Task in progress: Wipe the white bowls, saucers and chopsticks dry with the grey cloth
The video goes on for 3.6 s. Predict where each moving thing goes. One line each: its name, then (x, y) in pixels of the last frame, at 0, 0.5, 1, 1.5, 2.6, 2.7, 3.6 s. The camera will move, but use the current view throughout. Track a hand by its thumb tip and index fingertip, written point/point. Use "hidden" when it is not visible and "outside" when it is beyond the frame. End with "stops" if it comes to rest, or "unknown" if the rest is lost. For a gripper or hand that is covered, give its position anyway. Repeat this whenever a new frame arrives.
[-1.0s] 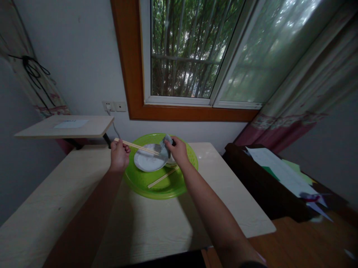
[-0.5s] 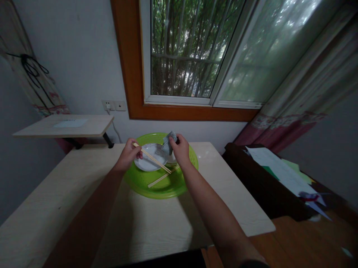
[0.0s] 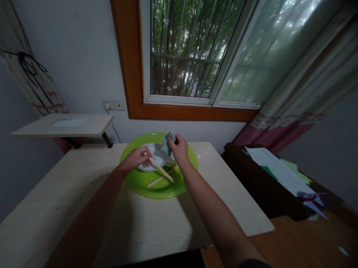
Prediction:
grey cloth: (166, 146) (165, 146) (158, 151) (155, 153) (156, 153) (155, 155) (166, 181)
left hand: (152, 156)/(151, 158) (151, 150)/(149, 161) (151, 151)/(150, 148) (150, 152)/(150, 145) (147, 147)/(150, 145) (146, 146)/(148, 145) (136, 156)/(141, 150)
right hand: (170, 138)/(169, 138) (168, 139)/(167, 139) (159, 145)/(159, 144) (158, 149)/(157, 146) (158, 149)/(157, 147) (158, 150)/(157, 148) (177, 153)/(180, 147)

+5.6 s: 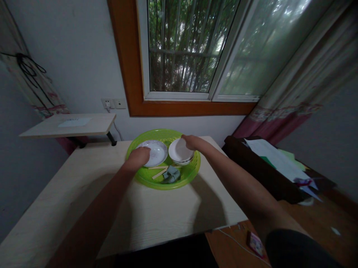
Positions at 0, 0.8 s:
stack of white patterned bowls: (181, 162) (158, 151)
left hand: (150, 154)/(151, 153) (154, 140)/(152, 135)

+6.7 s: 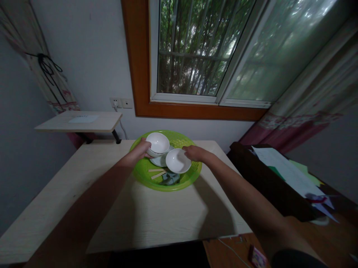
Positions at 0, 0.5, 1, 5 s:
white bowl: (178, 161) (180, 164) (180, 159) (160, 146)
stack of white patterned bowls: (157, 145) (164, 148) (161, 148) (160, 156)
left hand: (154, 146)/(153, 138) (162, 144)/(161, 140) (157, 144)/(156, 143) (154, 145)/(153, 141)
right hand: (186, 154)/(183, 152) (185, 156)/(183, 155) (185, 153)/(183, 153) (179, 173)/(176, 170)

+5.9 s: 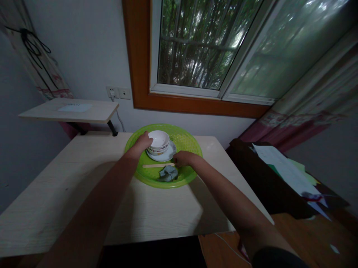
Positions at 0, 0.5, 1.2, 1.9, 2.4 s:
right hand: (179, 167)/(176, 164) (177, 164)/(177, 161) (181, 164)/(178, 163) (179, 162)/(178, 159) (178, 158)/(178, 157)

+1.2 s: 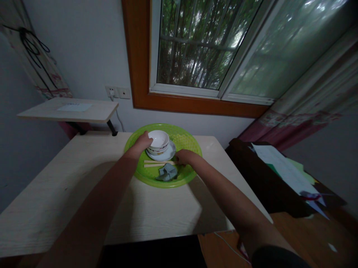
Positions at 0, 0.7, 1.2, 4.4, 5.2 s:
pair of wooden chopsticks: (159, 162) (159, 163) (159, 162) (192, 159) (192, 159)
pair of wooden chopsticks: (159, 165) (159, 165) (159, 164) (193, 160) (193, 160)
white bowl: (158, 139) (158, 139) hidden (164, 140) (196, 137)
stack of white patterned bowls: (158, 150) (159, 150) hidden (163, 150) (194, 147)
right hand: (181, 164)/(178, 163) (178, 161)/(178, 158) (178, 158)/(177, 156) (168, 171)/(166, 170) (170, 165)/(169, 164)

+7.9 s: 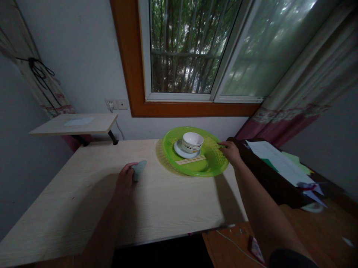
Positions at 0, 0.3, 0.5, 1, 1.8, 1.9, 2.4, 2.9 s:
grey cloth: (138, 170) (143, 172) (142, 173) (142, 173) (141, 176) (140, 174) (153, 162) (148, 182)
left hand: (134, 169)/(137, 165) (140, 172)/(144, 167) (140, 173)/(143, 168) (139, 174)/(142, 169) (124, 173)/(126, 169) (120, 175)/(123, 170) (112, 176)/(115, 172) (116, 176)/(119, 173)
right hand: (220, 148)/(218, 144) (220, 147)/(218, 143) (215, 140)/(214, 139) (194, 142)/(196, 144) (159, 186)/(151, 180) (148, 189)/(143, 180) (145, 176)/(149, 165) (145, 202)/(143, 188)

